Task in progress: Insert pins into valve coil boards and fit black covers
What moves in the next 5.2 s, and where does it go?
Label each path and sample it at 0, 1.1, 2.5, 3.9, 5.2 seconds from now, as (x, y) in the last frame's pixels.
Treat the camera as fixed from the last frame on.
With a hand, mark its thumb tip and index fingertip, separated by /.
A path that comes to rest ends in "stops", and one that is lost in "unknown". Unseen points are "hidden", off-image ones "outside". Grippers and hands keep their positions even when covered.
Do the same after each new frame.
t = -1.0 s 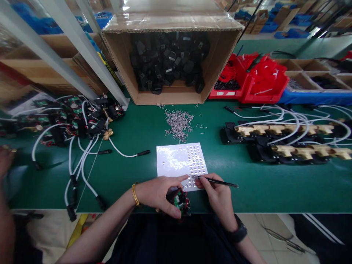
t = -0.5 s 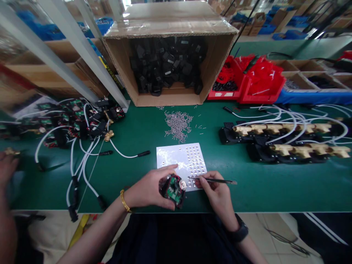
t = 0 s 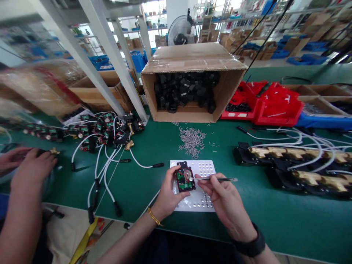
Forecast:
black metal tweezers: (217, 180) (212, 181) (212, 179) (225, 147) (238, 187)
black plastic cover: hidden hidden hidden (206, 144) (242, 205)
left hand: (190, 193)/(179, 167) (191, 194)/(183, 170) (190, 190)/(179, 166) (187, 187)/(180, 164) (194, 193)/(185, 169)
right hand: (213, 178)/(212, 180) (205, 178)/(204, 180) (205, 176)/(202, 178) (214, 141)/(214, 147) (249, 214)/(235, 194)

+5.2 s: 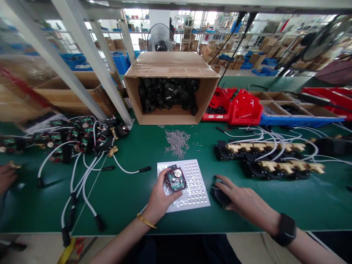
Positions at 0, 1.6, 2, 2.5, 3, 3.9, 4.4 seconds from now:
black valve actuator with green circuit board and white cable: (176, 180) (181, 184) (181, 189) (177, 170) (177, 171) (177, 167) (176, 167)
black metal tweezers: (218, 180) (198, 190) (196, 196) (191, 176) (201, 176) (222, 176) (198, 164)
black plastic cover: (221, 196) (184, 187) (183, 192) (178, 170) (178, 170) (193, 184) (193, 184)
left hand: (180, 192)/(171, 170) (184, 202)/(174, 177) (184, 211)/(182, 178) (183, 183)/(181, 159) (180, 183)/(177, 159) stops
right hand: (228, 203)/(216, 187) (184, 193)/(184, 187) (182, 200)/(184, 194) (179, 175)/(182, 173) (179, 182)/(175, 159) (231, 164)/(212, 176) (183, 166)/(183, 166)

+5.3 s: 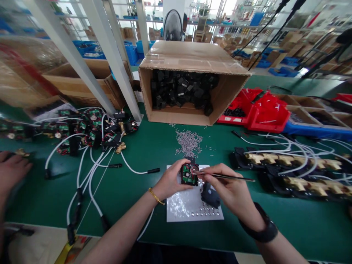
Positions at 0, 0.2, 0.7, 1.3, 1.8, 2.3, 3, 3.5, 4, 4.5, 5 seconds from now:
black metal tweezers: (224, 176) (219, 174) (215, 167) (215, 172) (215, 176) (216, 179) (220, 189) (217, 178) (218, 184) (222, 178) (217, 180)
left hand: (195, 190)/(191, 163) (194, 189)/(190, 162) (193, 190)/(190, 161) (194, 191)/(190, 162) (194, 189)/(190, 161) (195, 187)/(189, 161) (195, 185)/(188, 160) (194, 186)/(188, 161) (194, 186)/(187, 161) (193, 186)/(187, 162) (191, 182)/(184, 158)
right hand: (205, 175)/(202, 174) (201, 175)/(200, 175) (198, 170)/(197, 172) (196, 173)/(195, 175) (196, 174)/(195, 177) (197, 176)/(196, 178) (201, 182)/(199, 181) (199, 173)/(198, 172) (200, 175)/(197, 175) (202, 175)/(198, 174) (210, 195)/(217, 181)

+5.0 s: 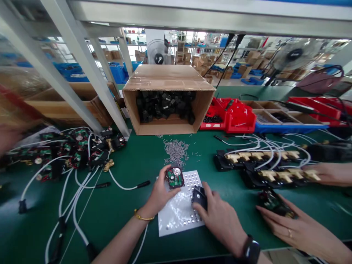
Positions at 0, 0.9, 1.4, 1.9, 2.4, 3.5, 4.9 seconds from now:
black valve actuator with green circuit board and white cable: (175, 178) (185, 195) (181, 188) (181, 188) (184, 187) (171, 193) (170, 192)
black metal tweezers: (198, 182) (194, 187) (196, 193) (195, 191) (200, 189) hidden (197, 195)
black plastic cover: (199, 198) (189, 196) (182, 189) (182, 189) (189, 189) (174, 193) (206, 176)
left hand: (179, 188)/(171, 166) (193, 211)/(188, 177) (186, 208)/(179, 177) (180, 177)/(182, 178) (175, 200)/(165, 175) (174, 204)/(171, 178) (176, 209)/(167, 180)
right hand: (198, 199)/(204, 184) (189, 200)/(190, 180) (183, 196)/(183, 192) (182, 198)/(184, 192) (190, 197)/(190, 191) (171, 206)/(167, 179) (178, 197)/(177, 193)

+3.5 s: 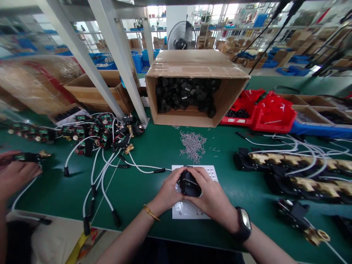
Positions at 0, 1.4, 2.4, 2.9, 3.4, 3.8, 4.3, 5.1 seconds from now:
black valve actuator with green circuit board and white cable: (188, 183) (187, 182) (187, 180) (188, 177) (189, 179) (155, 163) (170, 179) (193, 199)
black metal tweezers: hidden (218, 190) (209, 212) (209, 206) (216, 168) (206, 194) (222, 200) (237, 202)
black plastic cover: (190, 183) (227, 174) stops
left hand: (189, 194)/(188, 169) (192, 199)/(184, 171) (194, 193)/(185, 169) (197, 189)/(187, 166) (194, 193)/(187, 168) (160, 171)/(149, 156) (171, 183)/(170, 167) (195, 210)/(198, 185)
right hand: (187, 195)/(185, 170) (197, 188)/(196, 184) (193, 195)/(185, 191) (195, 190)/(188, 182) (204, 166)/(202, 169) (195, 189)/(189, 183) (210, 192)/(201, 192) (219, 193)/(219, 196)

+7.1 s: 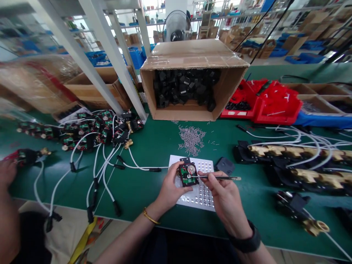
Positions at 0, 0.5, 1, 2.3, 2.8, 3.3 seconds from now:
black metal tweezers: (217, 177) (216, 175) (215, 173) (218, 192) (242, 159) hidden
left hand: (194, 190)/(184, 163) (193, 189)/(184, 163) (194, 189)/(184, 162) (194, 188)/(184, 162) (192, 184)/(184, 163) (193, 182)/(181, 159)
right hand: (210, 174)/(210, 176) (208, 172)/(207, 174) (206, 170)/(207, 173) (202, 184)/(200, 182) (236, 163)/(239, 162) (217, 168)/(220, 158)

